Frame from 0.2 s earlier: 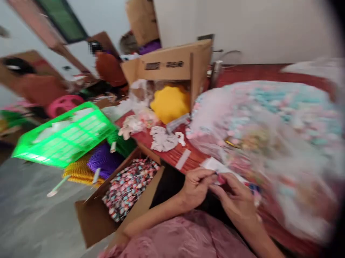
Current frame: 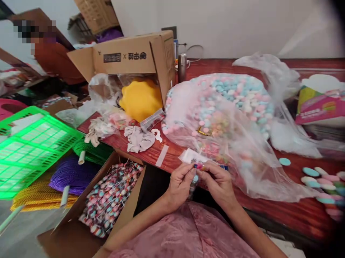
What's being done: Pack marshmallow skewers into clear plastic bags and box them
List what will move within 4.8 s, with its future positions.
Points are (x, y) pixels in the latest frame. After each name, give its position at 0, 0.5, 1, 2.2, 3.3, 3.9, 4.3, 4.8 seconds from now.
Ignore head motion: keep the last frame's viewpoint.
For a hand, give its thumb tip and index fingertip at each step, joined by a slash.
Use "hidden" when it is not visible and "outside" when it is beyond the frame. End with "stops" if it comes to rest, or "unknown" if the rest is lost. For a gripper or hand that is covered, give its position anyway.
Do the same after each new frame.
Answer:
bagged marshmallow skewer: (195, 179) (191, 185) (196, 191) (185, 172) (197, 157) (190, 166) (191, 169) (190, 173)
gold twist tie: hidden hidden hidden hidden (216, 139) (203, 156) (202, 161) (195, 162)
left hand: (195, 169)/(199, 171) (200, 175)/(195, 183) unknown
right hand: (198, 170)/(196, 175) (204, 171)/(197, 169) (203, 195)/(207, 198) unknown

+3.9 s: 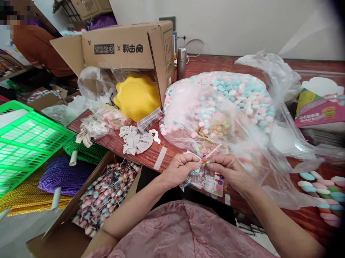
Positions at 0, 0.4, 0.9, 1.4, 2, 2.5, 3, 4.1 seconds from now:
bagged marshmallow skewer: (191, 173) (191, 176) (191, 180) (188, 179) (192, 184) (181, 207) (178, 216) (177, 208)
gold twist tie: (205, 162) (204, 166) (196, 167) (190, 165) (197, 174) (196, 204) hidden (179, 176)
left hand: (203, 164)/(200, 170) (202, 169)/(203, 176) (198, 169)/(203, 172) (196, 170)/(197, 173) (204, 183)/(198, 188) (192, 226)/(196, 218) (182, 250)/(195, 231) unknown
right hand: (208, 165)/(207, 172) (205, 169)/(202, 171) (203, 174)/(196, 171) (198, 175)/(194, 168) (200, 182)/(204, 187) (212, 226)/(194, 218) (207, 232)/(193, 229) (183, 177)/(183, 183)

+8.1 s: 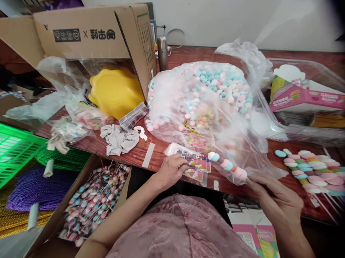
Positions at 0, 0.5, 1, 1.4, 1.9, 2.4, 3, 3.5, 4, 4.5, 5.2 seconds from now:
pastel marshmallow skewer: (229, 166) (221, 172) (212, 175) (207, 173) (207, 178) (202, 180) (193, 185) (186, 168) (184, 175) (175, 180) (169, 171)
clear printed plastic sleeve: (191, 165) (191, 167) (192, 171) (191, 169) (195, 177) (199, 180) (190, 186) (186, 168) (183, 179) (174, 183) (169, 171)
left hand: (189, 166)/(189, 168) (189, 165)/(186, 167) (191, 170)/(190, 173) (197, 175)/(196, 160) (199, 192)/(195, 180) (208, 199)/(203, 186) (208, 178)/(202, 178) (188, 158)/(187, 161) (187, 164)/(187, 173) (188, 170)/(182, 178) (177, 170)/(180, 167)
right hand: (249, 182)/(249, 180) (241, 184)/(239, 183) (244, 185)/(232, 182) (236, 181)/(228, 180) (238, 180)/(230, 178) (219, 183)/(214, 186) (216, 178)/(201, 173) (188, 166)/(189, 168) (191, 162)/(188, 162) (194, 169)/(183, 166) (183, 166)/(189, 173)

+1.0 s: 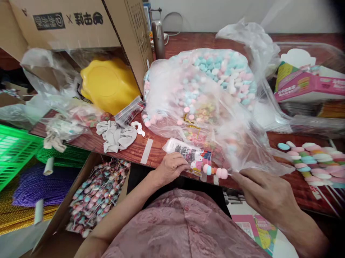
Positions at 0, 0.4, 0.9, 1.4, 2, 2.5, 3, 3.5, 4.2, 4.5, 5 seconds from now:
pastel marshmallow skewer: (211, 171) (206, 169) (206, 174) (202, 176) (191, 182) (185, 164) (182, 172) (173, 177) (167, 168) (165, 157) (175, 157)
clear printed plastic sleeve: (191, 166) (190, 165) (194, 173) (198, 176) (188, 183) (185, 164) (181, 176) (172, 180) (167, 168) (165, 157) (175, 157)
gold twist tie: hidden hidden hidden hidden hidden hidden hidden hidden hidden (197, 130) (191, 145)
left hand: (190, 166)/(189, 169) (196, 171)/(195, 156) (198, 187)/(195, 176) (207, 194)/(202, 182) (206, 175)/(201, 175) (186, 154)/(185, 157) (185, 160)/(185, 169) (186, 166)/(180, 175) (175, 167)/(179, 163) (172, 155)/(173, 164) (182, 149)/(183, 155)
right hand: (245, 180)/(232, 177) (237, 176)/(228, 176) (239, 176)/(230, 174) (218, 179)/(214, 182) (215, 174)/(199, 170) (186, 162)/(187, 164) (189, 158)/(186, 159) (192, 165)/(180, 162) (181, 162)/(188, 169) (204, 126)/(199, 129) (197, 142)/(192, 141)

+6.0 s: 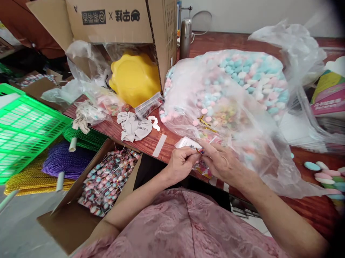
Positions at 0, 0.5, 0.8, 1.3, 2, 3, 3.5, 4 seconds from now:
pastel marshmallow skewer: (193, 162) (196, 161) (197, 161) (198, 163) (185, 194) (204, 187) (178, 176) (114, 169)
clear printed plastic sleeve: (193, 162) (196, 161) (197, 161) (198, 163) (184, 193) (204, 190) (178, 178) (114, 169)
gold twist tie: (196, 149) (200, 151) (198, 151) (200, 152) (204, 178) (202, 169) (183, 159) hidden
left hand: (201, 155)/(199, 164) (205, 154)/(201, 163) (205, 155)/(201, 163) (205, 155)/(201, 165) (202, 211)/(199, 204) (203, 158)/(205, 139) (191, 178)/(187, 173) (128, 159)/(130, 159)
right hand: (207, 155)/(197, 141) (207, 157)/(204, 157) (208, 157)/(203, 160) (204, 161)/(204, 165) (211, 200)/(200, 199) (199, 161)/(201, 169) (188, 164)/(189, 168) (195, 184)/(192, 186)

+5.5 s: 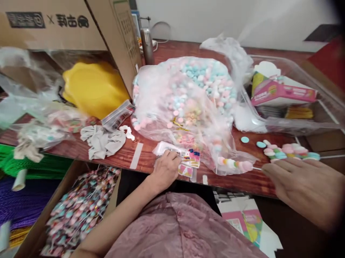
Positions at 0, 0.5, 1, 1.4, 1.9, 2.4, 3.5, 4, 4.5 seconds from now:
pink, white and yellow marshmallow skewer: (236, 165) (232, 162) (227, 158) (202, 160) (204, 161) (204, 160) (188, 170) (187, 169) (188, 174)
clear printed plastic sleeve: (181, 166) (181, 166) (181, 165) (179, 165) (181, 165) (180, 165) (180, 170) (182, 172) (183, 176)
left hand: (173, 164)/(177, 166) (173, 160)/(176, 163) (168, 158)/(171, 163) (169, 159)/(168, 162) (170, 158)/(171, 163) (171, 160)/(170, 164) (174, 167)/(175, 166) (187, 185)/(175, 172) (192, 197)/(185, 181)

